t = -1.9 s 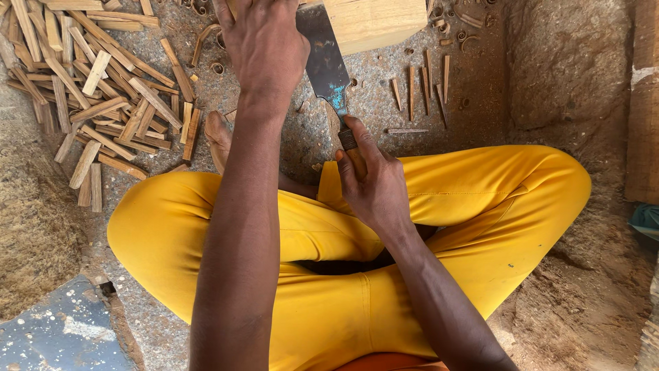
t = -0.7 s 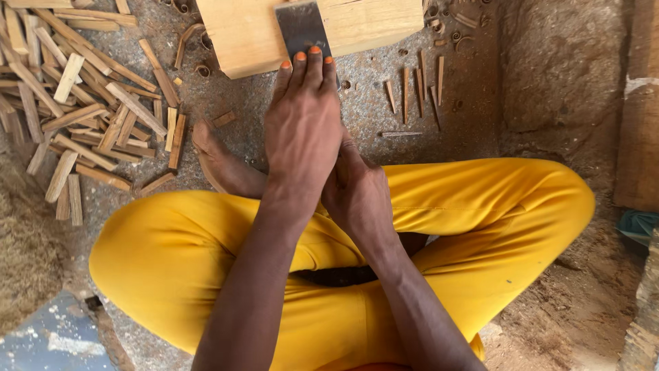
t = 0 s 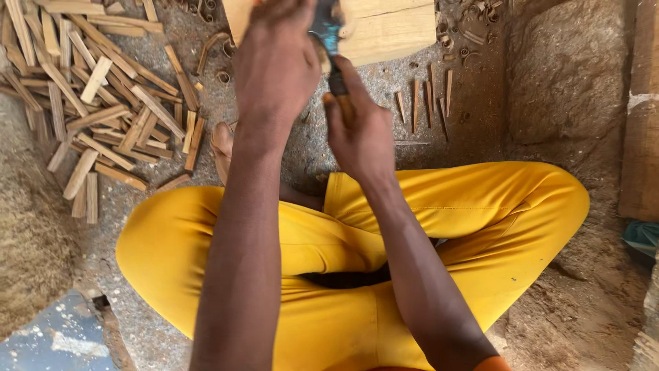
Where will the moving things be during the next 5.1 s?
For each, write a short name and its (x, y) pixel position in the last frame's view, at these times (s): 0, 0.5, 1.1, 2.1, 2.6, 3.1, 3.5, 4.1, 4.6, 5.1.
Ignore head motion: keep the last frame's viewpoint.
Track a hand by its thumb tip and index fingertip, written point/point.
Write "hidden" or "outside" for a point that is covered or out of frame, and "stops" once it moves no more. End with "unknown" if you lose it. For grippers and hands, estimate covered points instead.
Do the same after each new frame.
wide chisel with wooden handle: (331, 39) (453, 80) (395, 100) (390, 100) (376, 107) (351, 111) (351, 113) (349, 92) (343, 49) hidden
right hand: (336, 96)/(345, 55) (443, 125)/(452, 94) (395, 155)/(407, 123) (385, 157)/(399, 121) (373, 163)/(384, 128) (355, 171)/(365, 131) (356, 172)/(366, 132) (352, 176)/(362, 135) (335, 117)/(345, 85) (327, 84)/(331, 64)

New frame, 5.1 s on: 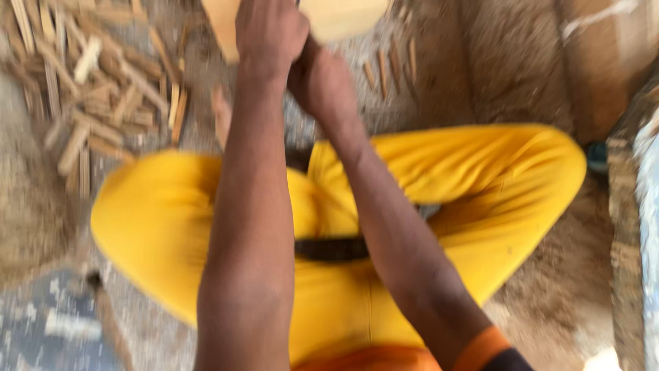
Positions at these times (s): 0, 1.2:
left hand: (294, 1)/outside (236, 10)/outside
right hand: (291, 54)/(294, 32) (297, 68)/(305, 26)

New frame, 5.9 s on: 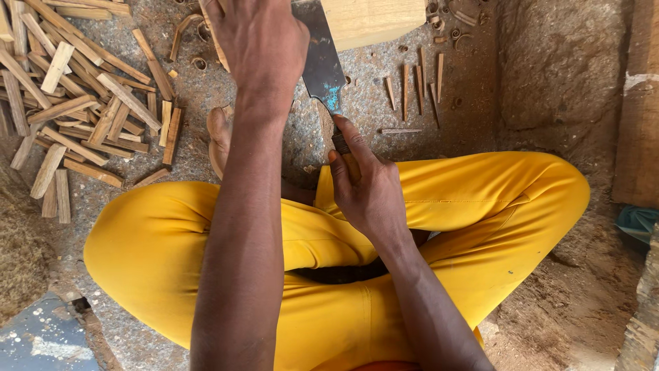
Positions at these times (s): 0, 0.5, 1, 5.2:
wide chisel with wooden handle: (329, 93) (333, 91) (325, 82) (382, 64)
right hand: (333, 156)/(342, 115) (334, 155)/(345, 114) (328, 144)/(334, 100) (379, 121)/(394, 89)

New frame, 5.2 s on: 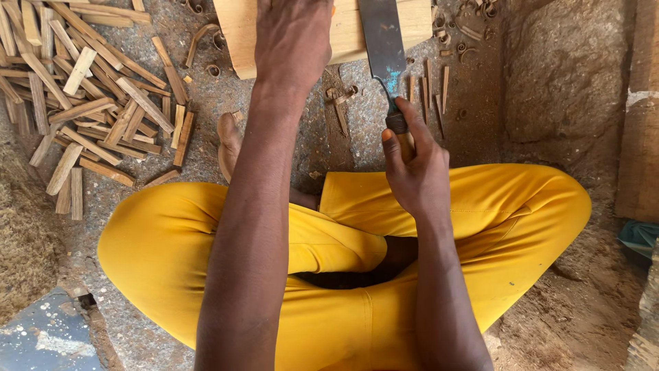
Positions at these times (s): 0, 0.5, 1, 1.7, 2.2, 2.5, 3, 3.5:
wide chisel with wooden handle: (389, 76) (376, 83) (371, 94) (371, 94) (360, 99) (351, 97) (345, 97) (326, 34)
right hand: (385, 132)/(401, 100) (373, 143)/(386, 111) (369, 149)/(382, 116) (366, 152)/(381, 115) (362, 158)/(372, 122) (355, 159)/(365, 121) (351, 158)/(359, 119) (327, 116)/(334, 90)

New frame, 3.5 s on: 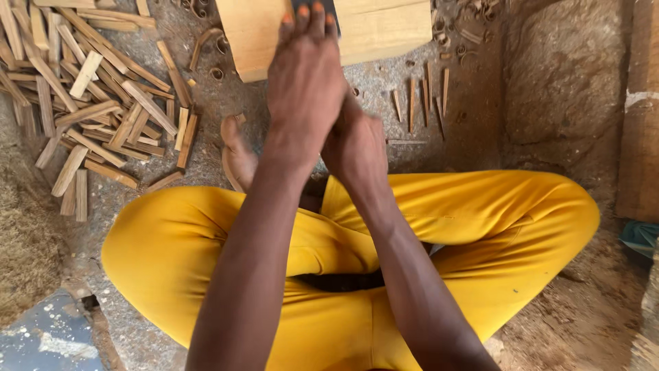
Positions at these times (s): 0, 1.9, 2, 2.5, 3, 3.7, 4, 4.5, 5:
wide chisel with wooden handle: (325, 23) (345, 76) (341, 61) (325, 22) (387, 95) (339, 69) (328, 30) (359, 17) (377, 88)
left hand: (319, 40)/(322, 12) (286, 22)/outside (292, 44)/(321, 1) (295, 27)/outside (280, 21)/outside (285, 32)/outside (283, 38)/outside (283, 6)/outside outside
right hand: (326, 107)/(333, 81) (349, 138)/(356, 97) (340, 120)/(349, 79) (330, 78)/(338, 36) (384, 151)/(394, 122) (343, 129)/(349, 91) (330, 91)/(331, 57) (355, 81)/(361, 45) (375, 146)/(387, 116)

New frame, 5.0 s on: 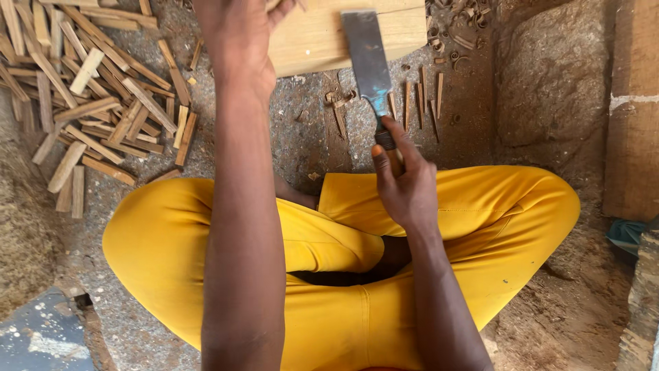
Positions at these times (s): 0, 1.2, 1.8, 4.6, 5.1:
wide chisel with wooden handle: (377, 96) (406, 68) (372, 76) (326, 74) (324, 62)
right hand: (375, 150)/(386, 123) (406, 123)/(414, 93) (377, 128)/(388, 95) (328, 131)/(337, 94) (326, 116)/(334, 76)

